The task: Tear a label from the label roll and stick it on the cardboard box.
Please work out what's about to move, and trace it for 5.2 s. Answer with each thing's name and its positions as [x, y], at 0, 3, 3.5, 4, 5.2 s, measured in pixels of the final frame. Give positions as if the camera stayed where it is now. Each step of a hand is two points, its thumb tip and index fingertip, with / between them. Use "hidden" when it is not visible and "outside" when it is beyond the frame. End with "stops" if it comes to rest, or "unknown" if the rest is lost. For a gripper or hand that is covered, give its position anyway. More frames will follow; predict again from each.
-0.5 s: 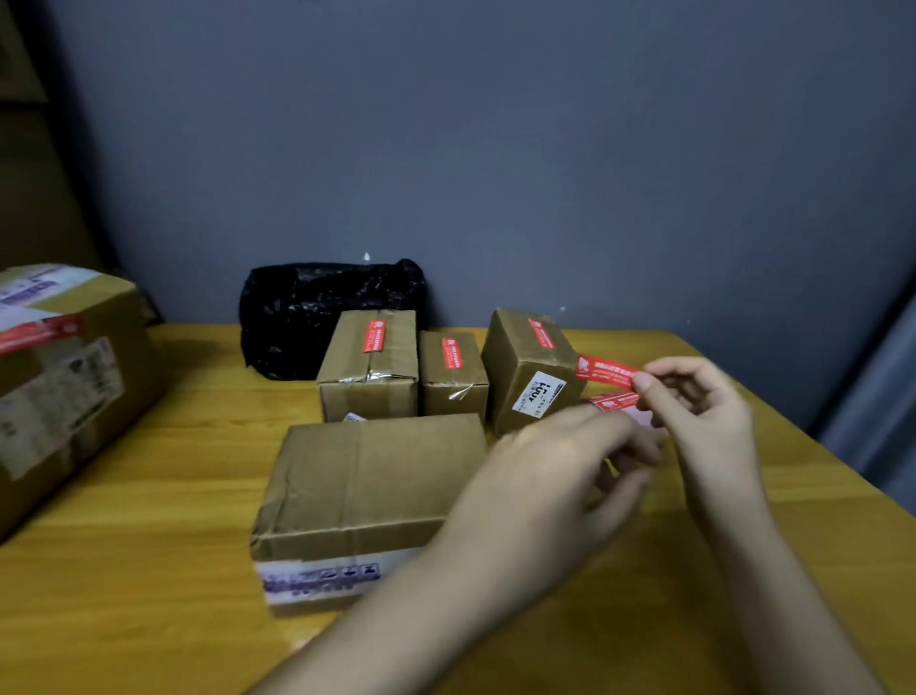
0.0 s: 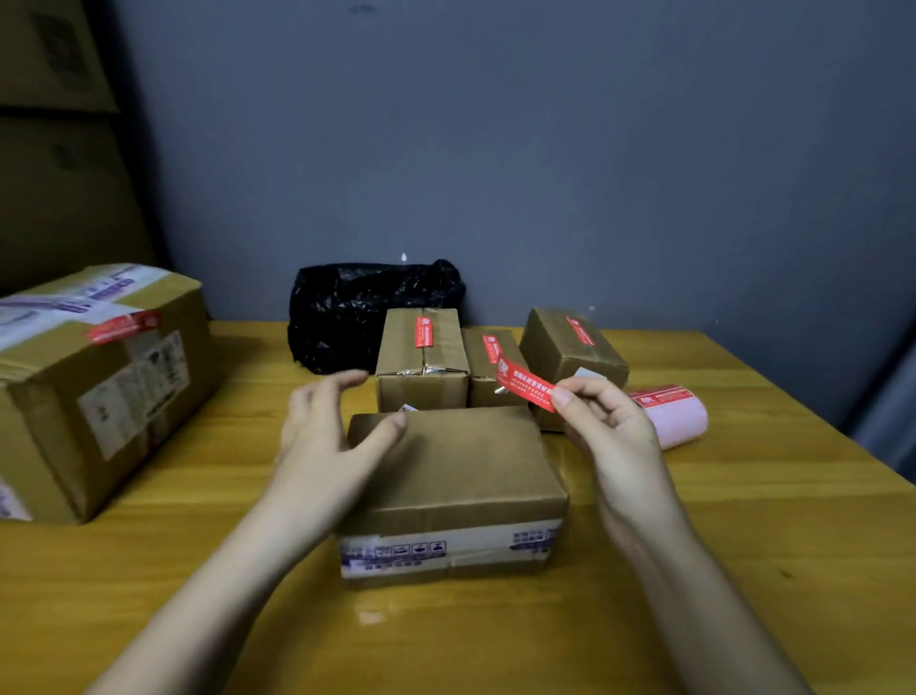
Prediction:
red label sticker: [527, 384] [548, 380] [486, 358] [465, 376] [446, 427]
right hand: [551, 391]/[552, 386] [555, 387]/[558, 387] [522, 358]/[534, 338] [498, 366]/[508, 347] [468, 392]/[461, 384]

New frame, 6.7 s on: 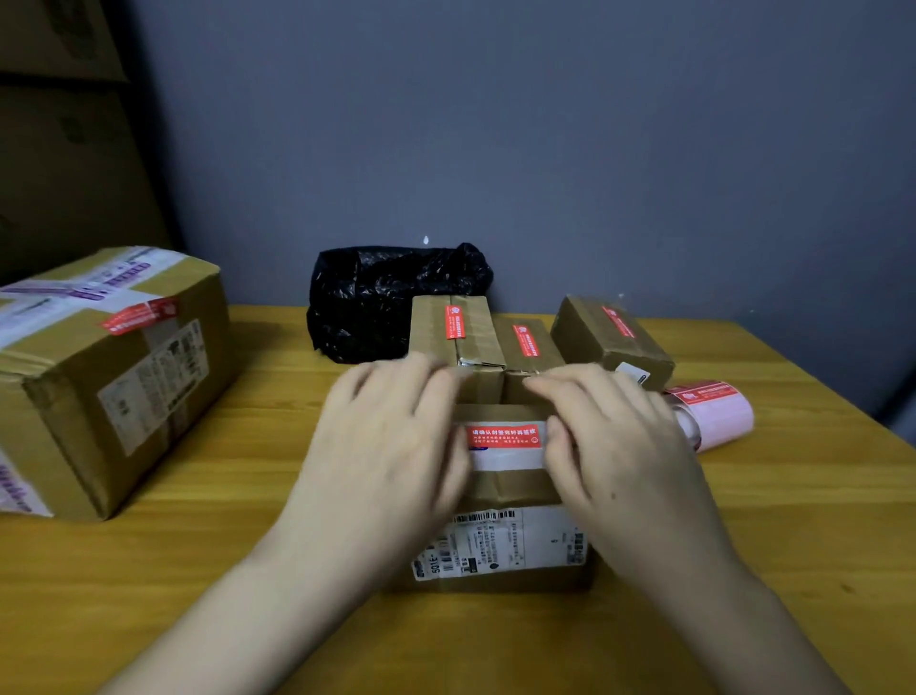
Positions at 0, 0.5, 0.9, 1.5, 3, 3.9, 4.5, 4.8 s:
small cardboard box with blue-printed white tape: [494, 502] [494, 502] [494, 502] [488, 502] [218, 414] [353, 368] [362, 372] [363, 373]
red label sticker: [498, 436] [493, 437] [486, 435] [349, 332] stops
left hand: [457, 428]/[452, 391] [472, 510]/[469, 424] [466, 532]/[437, 435] [438, 546]/[414, 388] [188, 445]/[136, 343] [384, 379]/[291, 337] [391, 393]/[304, 341] [386, 387]/[305, 336]
right hand: [554, 412]/[531, 385] [519, 514]/[510, 424] [529, 527]/[527, 432] [539, 524]/[539, 377] [324, 354]/[341, 289] [405, 478]/[386, 454] [406, 482]/[387, 463] [405, 484]/[387, 469]

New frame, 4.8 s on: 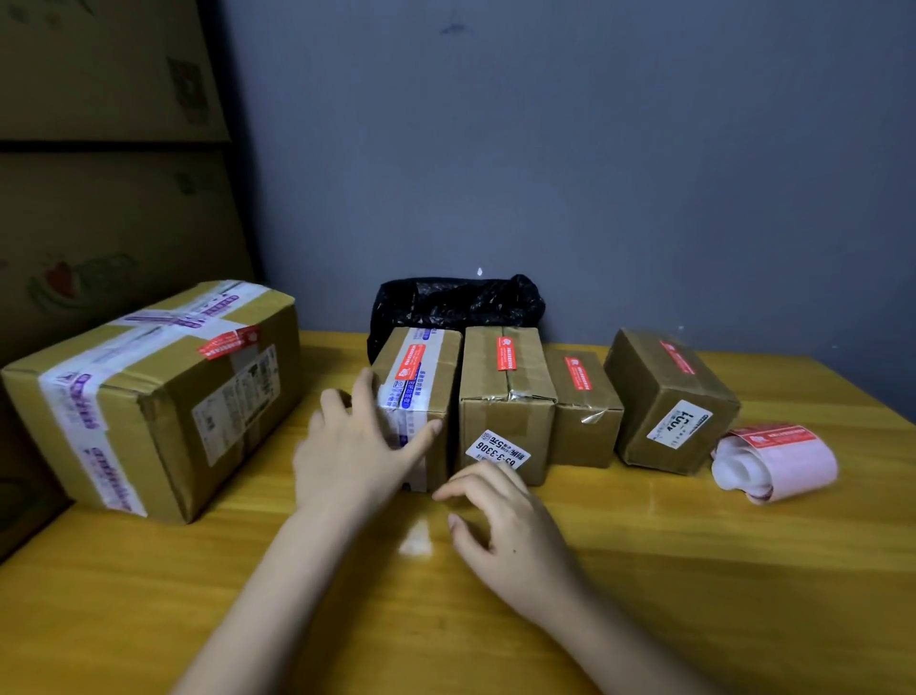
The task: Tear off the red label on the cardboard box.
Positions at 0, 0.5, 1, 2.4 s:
small cardboard box with blue-printed white tape: [418, 401] [398, 402] stops
large cardboard box with crossed purple-printed tape: [169, 397] [169, 397] [178, 380] [192, 295]
left hand: [439, 415]/[367, 364] [309, 369]/[267, 327] [180, 364]/[53, 313] [106, 220]/outside
right hand: [454, 512]/[437, 496] [383, 504]/[363, 495] [240, 319]/[254, 292] [321, 181]/[326, 196]

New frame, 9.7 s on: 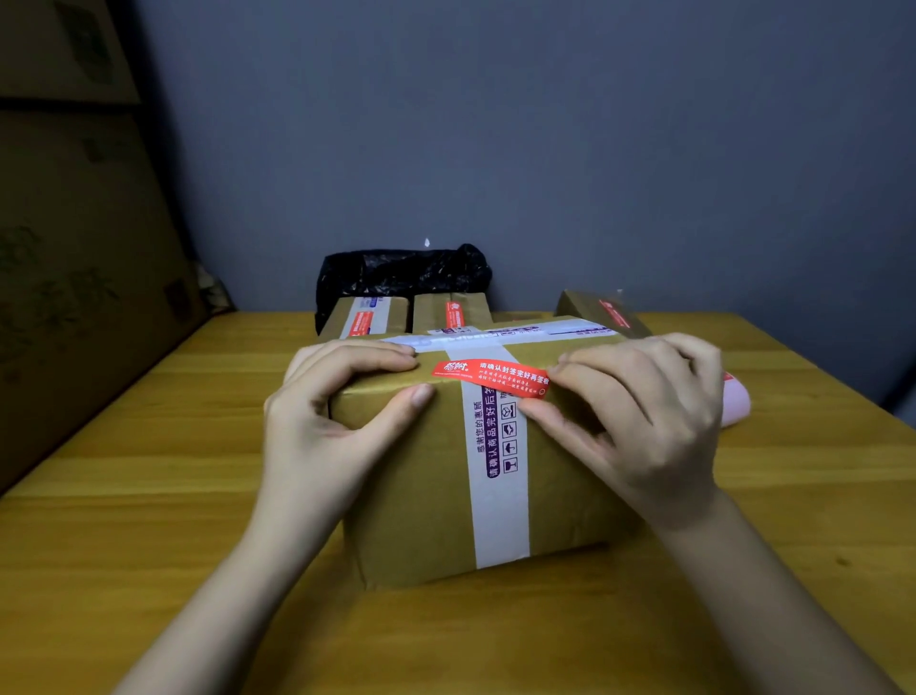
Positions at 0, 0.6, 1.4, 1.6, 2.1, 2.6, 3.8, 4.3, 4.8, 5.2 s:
red label sticker: [492, 377] [492, 377] [492, 377] [492, 377] [492, 377] [495, 419] [490, 416] [477, 394] [452, 388] [438, 376]
left hand: [426, 380]/[415, 363] [424, 382]/[412, 362] [422, 397]/[412, 374] [422, 411]/[408, 390] [422, 421]/[408, 397] [421, 422]/[407, 401] [425, 432]/[407, 405] stops
right hand: [526, 376]/[561, 364] [521, 401]/[564, 372] [548, 394]/[571, 386] [556, 438]/[582, 420] [585, 472]/[568, 432] [563, 441]/[539, 437] [525, 401]/[545, 432] [506, 339]/[525, 375] [455, 314]/[483, 352] [435, 311]/[459, 342]

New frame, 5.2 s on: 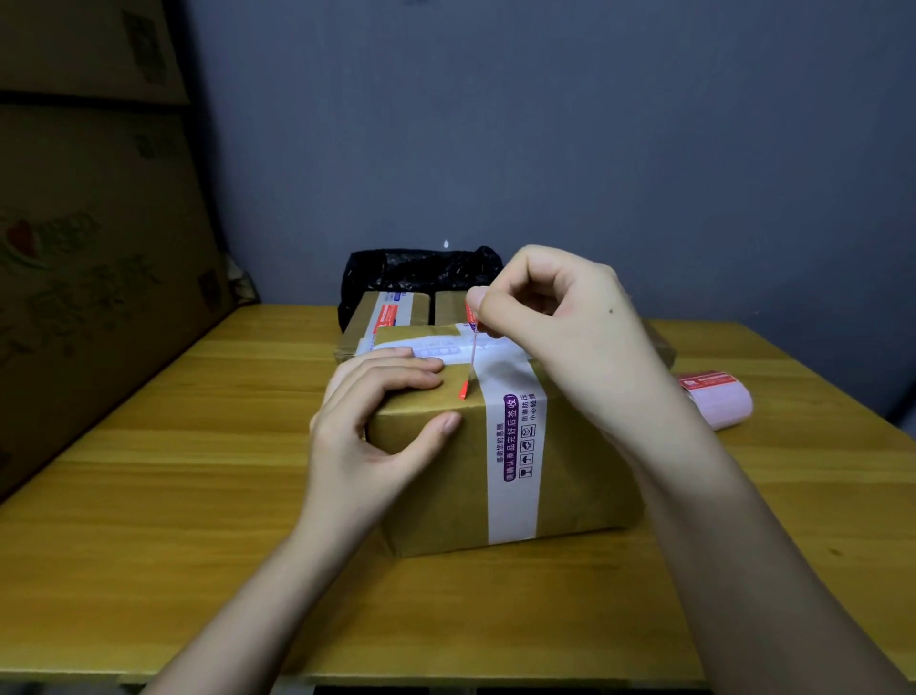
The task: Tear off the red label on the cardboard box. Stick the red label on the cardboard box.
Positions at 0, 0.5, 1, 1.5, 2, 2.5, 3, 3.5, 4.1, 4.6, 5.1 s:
red label sticker: [472, 353] [486, 266] [514, 261] [543, 238] [551, 234] [529, 272] [514, 316] [518, 328] [517, 334] [515, 333] [528, 316]
left hand: [454, 404]/[436, 380] [454, 403]/[442, 386] [446, 272]/[465, 301] [492, 270]/[499, 300] [496, 240]/[514, 299] [482, 250]/[455, 286] [473, 287]/[448, 306] [488, 296]/[461, 307] [489, 305]/[458, 319] [464, 305]/[454, 301] [495, 375]/[515, 305]
right hand: [471, 295]/[492, 323] [503, 207]/[521, 237] [546, 208]/[555, 239] [583, 202]/[590, 232] [598, 203]/[599, 230] [565, 244]/[583, 286] [538, 297]/[576, 318] [541, 315]/[576, 331] [539, 318]/[574, 332] [562, 318]/[566, 310] [569, 386]/[524, 315]

